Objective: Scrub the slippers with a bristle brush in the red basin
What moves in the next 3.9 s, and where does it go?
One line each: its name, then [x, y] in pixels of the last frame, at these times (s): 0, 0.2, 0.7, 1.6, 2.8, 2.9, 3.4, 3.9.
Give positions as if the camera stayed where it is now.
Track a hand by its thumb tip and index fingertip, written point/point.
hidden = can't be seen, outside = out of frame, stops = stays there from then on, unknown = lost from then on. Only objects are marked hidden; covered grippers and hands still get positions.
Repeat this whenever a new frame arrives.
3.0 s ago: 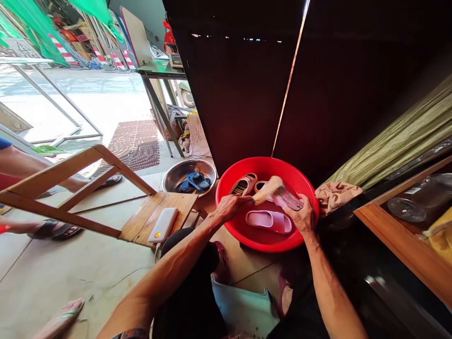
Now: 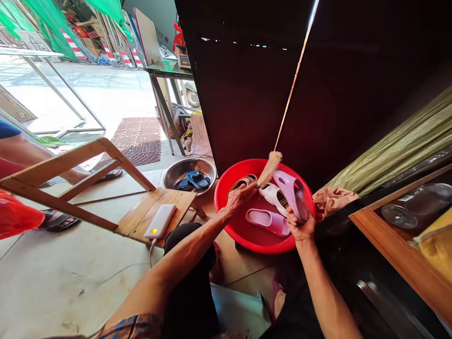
wooden bristle brush: [268, 170] [282, 191] [265, 179] [274, 202] [259, 211] stops
lilac slipper: [292, 195] [298, 195] [282, 199] [285, 200] [266, 209] [266, 209] stops
left hand: [255, 191]/[257, 184] [259, 206]/[262, 199] [250, 191]/[252, 189] [260, 211]/[261, 211] [257, 226]/[255, 226] stops
right hand: [306, 206]/[296, 204] [312, 205]/[300, 202] [297, 201]/[285, 205] [293, 202]/[286, 203] unknown

